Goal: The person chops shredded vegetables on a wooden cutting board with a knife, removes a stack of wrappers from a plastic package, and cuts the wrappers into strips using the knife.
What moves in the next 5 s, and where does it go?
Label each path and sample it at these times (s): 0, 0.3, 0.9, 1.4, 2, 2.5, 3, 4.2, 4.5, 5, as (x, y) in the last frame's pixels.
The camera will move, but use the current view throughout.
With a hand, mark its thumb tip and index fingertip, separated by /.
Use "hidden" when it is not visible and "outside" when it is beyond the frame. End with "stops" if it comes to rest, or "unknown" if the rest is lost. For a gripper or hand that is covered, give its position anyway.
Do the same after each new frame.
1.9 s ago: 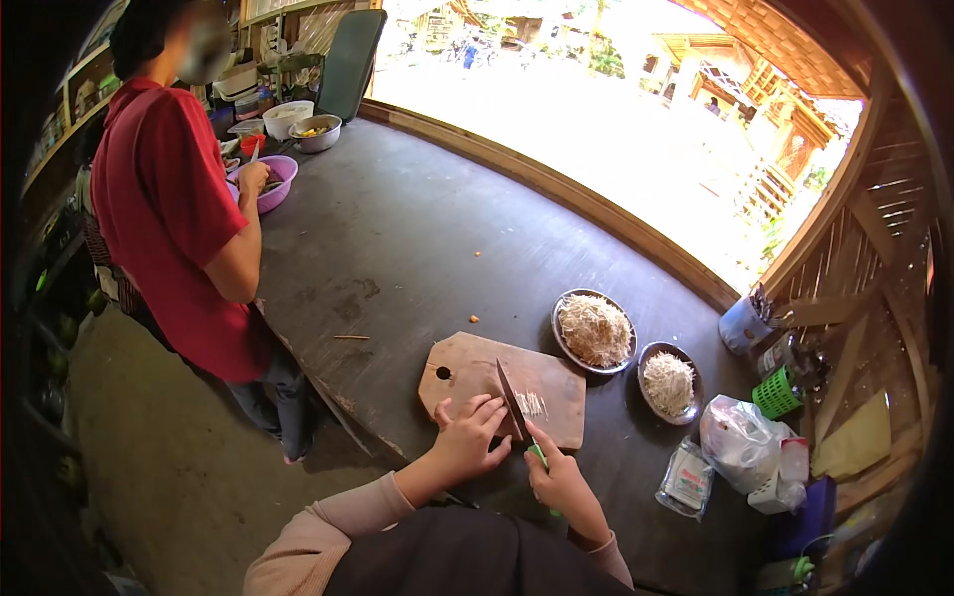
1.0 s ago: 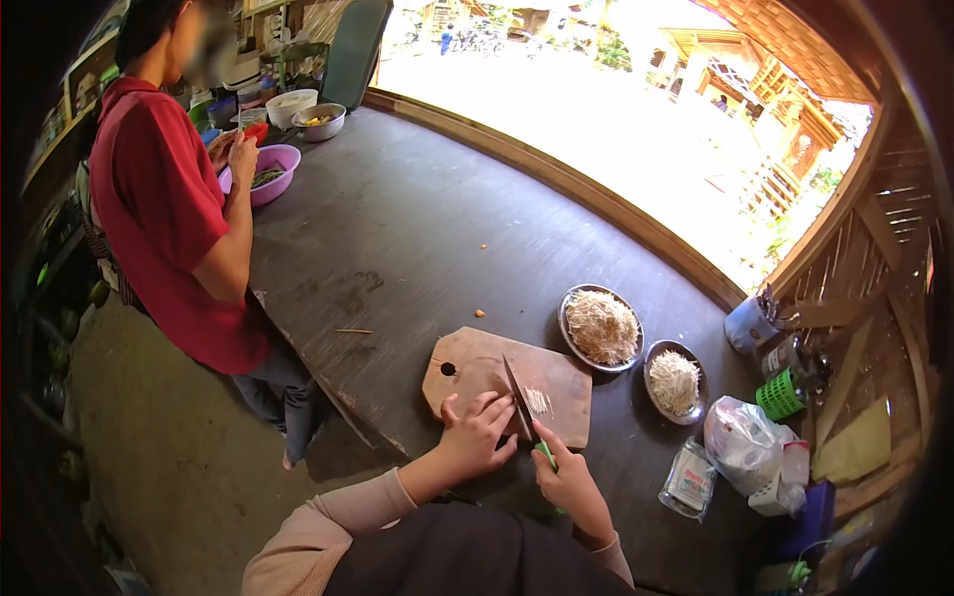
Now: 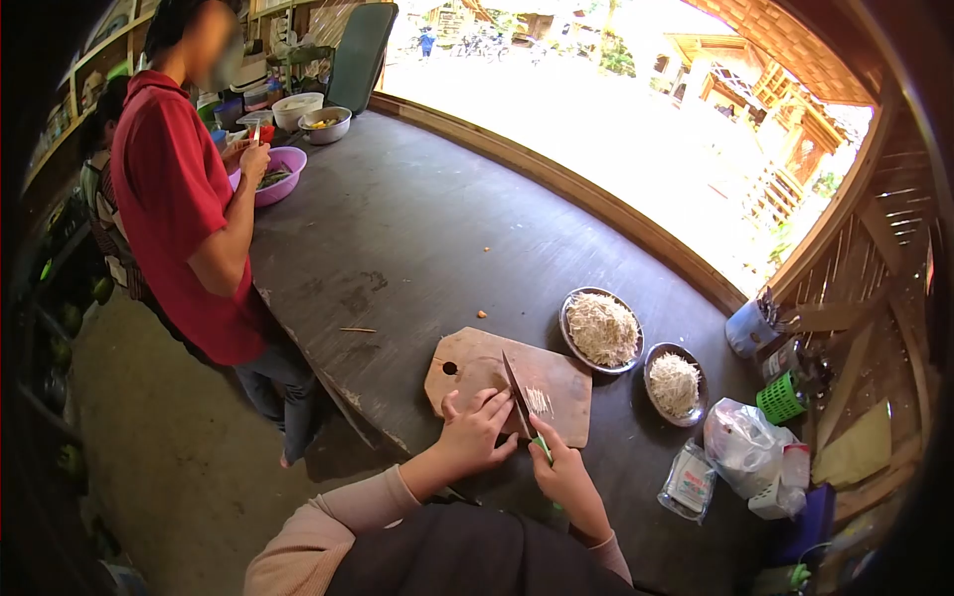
green-handled kitchen knife: (528, 414) (530, 416) (526, 409) (533, 406) (524, 408) (522, 407) (526, 414) (585, 418) (587, 422) (577, 426)
left hand: (513, 434)/(508, 396) (513, 435)/(508, 396) (513, 434)/(507, 396) (514, 433)/(509, 400) (516, 432)/(510, 402) (517, 435)/(510, 406) (516, 433)/(513, 405) (536, 433)/(528, 385) (530, 408)/(510, 361) (529, 418)/(516, 372)
right hand: (533, 445)/(534, 414) (536, 445)/(536, 415) (532, 439)/(532, 408) (535, 435)/(537, 405) (531, 438)/(531, 405) (528, 436)/(528, 405) (535, 445)/(536, 415) (594, 441)/(591, 416) (597, 444)/(595, 415) (586, 448)/(583, 418)

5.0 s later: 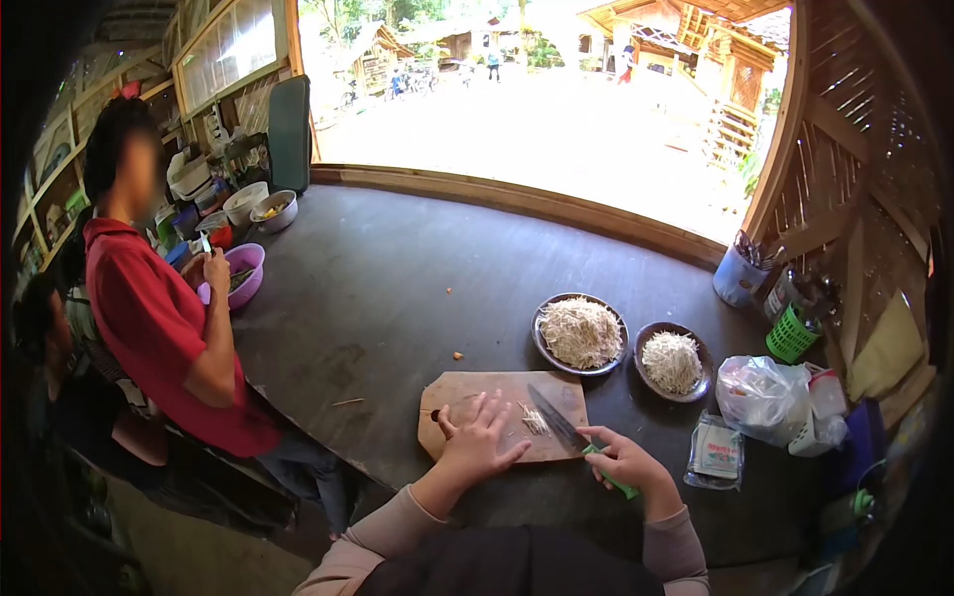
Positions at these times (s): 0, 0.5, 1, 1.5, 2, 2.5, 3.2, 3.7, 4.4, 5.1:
green-handled kitchen knife: (574, 437) (574, 433) (583, 433) (554, 463) (562, 448) (555, 457) (566, 448) (583, 434) (565, 446) (578, 437)
left hand: (524, 442)/(501, 401) (534, 442)/(514, 399) (513, 434)/(508, 425) (474, 413)/(488, 391) (478, 414)/(493, 398) (484, 416)/(498, 401) (491, 411)/(500, 394) (540, 463)/(538, 422) (550, 477)/(536, 425) (479, 377)/(509, 378)
right hand: (588, 456)/(579, 427) (590, 456)/(583, 430) (598, 457)/(590, 430) (584, 479)/(568, 453) (585, 473)/(572, 448) (585, 478)/(571, 456) (598, 472)/(589, 452) (602, 453)/(592, 432) (588, 463)/(575, 445) (606, 455)/(589, 435)

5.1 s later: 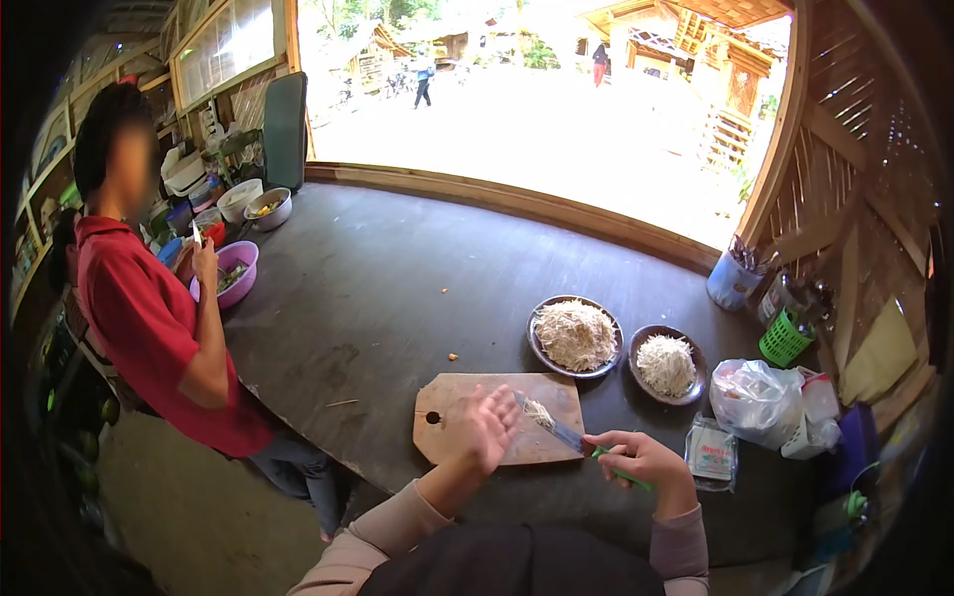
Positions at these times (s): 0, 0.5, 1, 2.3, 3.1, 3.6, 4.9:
green-handled kitchen knife: (574, 440) (669, 401) (701, 375) (563, 422) (565, 428) (569, 433) (571, 439)
small pile of thin white strips: (538, 413) (650, 364) (688, 342) hidden hidden hidden hidden
left hand: (476, 379)/(505, 380) (599, 343)/(627, 356) (666, 308)/(672, 321) (527, 479)/(526, 437) (537, 483)/(532, 441) (521, 481)/(520, 440) (506, 445)/(503, 412)
right hand: (602, 457)/(585, 437) (684, 416)/(674, 398) (709, 401)/(706, 383) (593, 429)/(580, 415) (597, 421)/(580, 415) (600, 428)/(585, 421) (605, 435)/(590, 428)

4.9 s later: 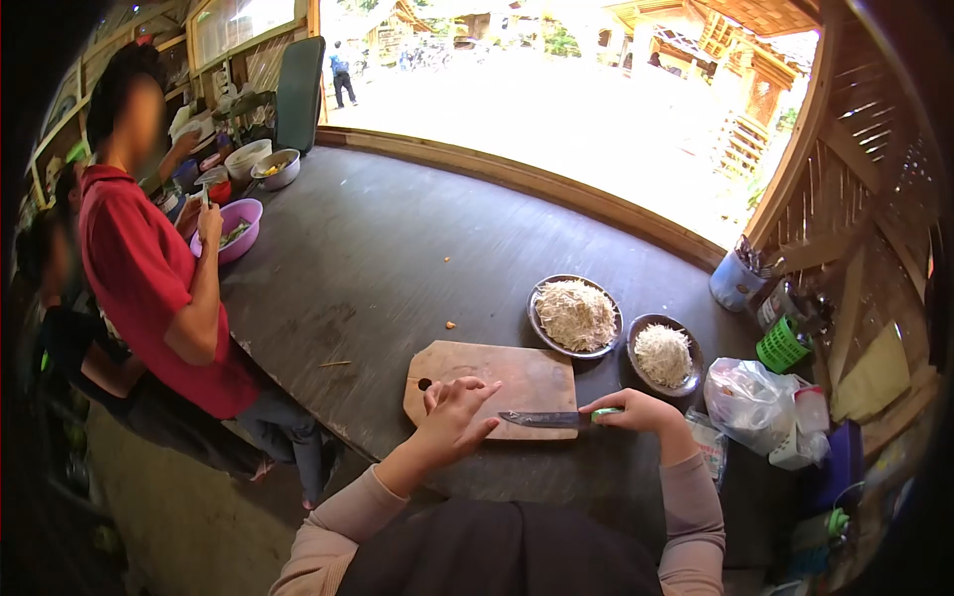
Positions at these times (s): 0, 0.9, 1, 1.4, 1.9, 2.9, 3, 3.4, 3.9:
green-handled kitchen knife: (563, 419) (714, 407) (717, 409) (765, 405) (798, 414) (776, 406) stops
clear plastic wrapper package: (708, 447) (708, 447) (708, 447) (708, 447) (719, 455) (678, 442) (675, 439) (671, 438) (678, 444)
left hand: (497, 418)/(498, 384) (681, 391)/(689, 395) (684, 400)/(691, 406) (702, 424)/(704, 417) (696, 471)/(708, 456) (668, 447)/(669, 444) (665, 453)/(664, 446) (663, 455)/(662, 450) (679, 452)/(675, 449)
right hand: (598, 418)/(583, 409) (710, 422)/(721, 399) (714, 420)/(722, 397) (757, 417)/(760, 413) (785, 425)/(777, 429) (766, 416)/(760, 425) stops

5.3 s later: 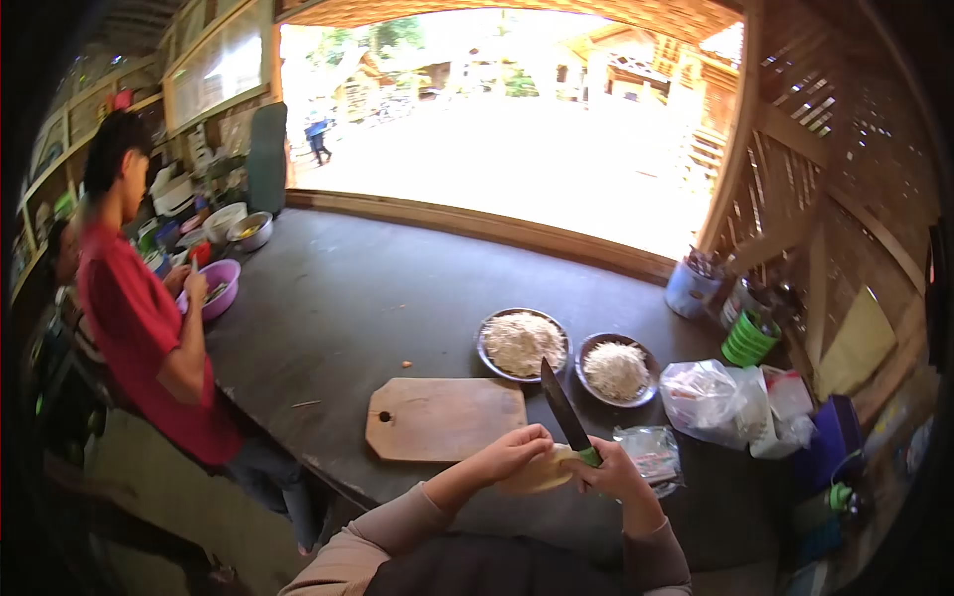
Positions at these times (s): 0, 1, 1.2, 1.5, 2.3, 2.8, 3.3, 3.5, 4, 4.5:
green-handled kitchen knife: (569, 423) (499, 406) (505, 420) (501, 432) (489, 422) (492, 422) stops
stack of white square wrappers: (540, 471) (467, 424) (468, 422) (479, 422) (469, 425) stops
left hand: (549, 446)/(550, 442) (464, 455)/(472, 443) (474, 451)/(477, 438) (474, 428)/(476, 414) (487, 358)/(488, 344) (487, 356)/(487, 350) (480, 360)/(487, 350) (473, 361)/(485, 344) (475, 363)/(477, 357) (478, 367)/(481, 359)
right hand: (563, 462)/(566, 455) (516, 435)/(516, 418) (521, 450)/(520, 432) (518, 452)/(511, 425) (515, 450)/(507, 428) (515, 448)/(506, 424) (516, 447)/(506, 420) (516, 446)/(506, 420) (516, 431)/(504, 414) (517, 441)/(507, 421)

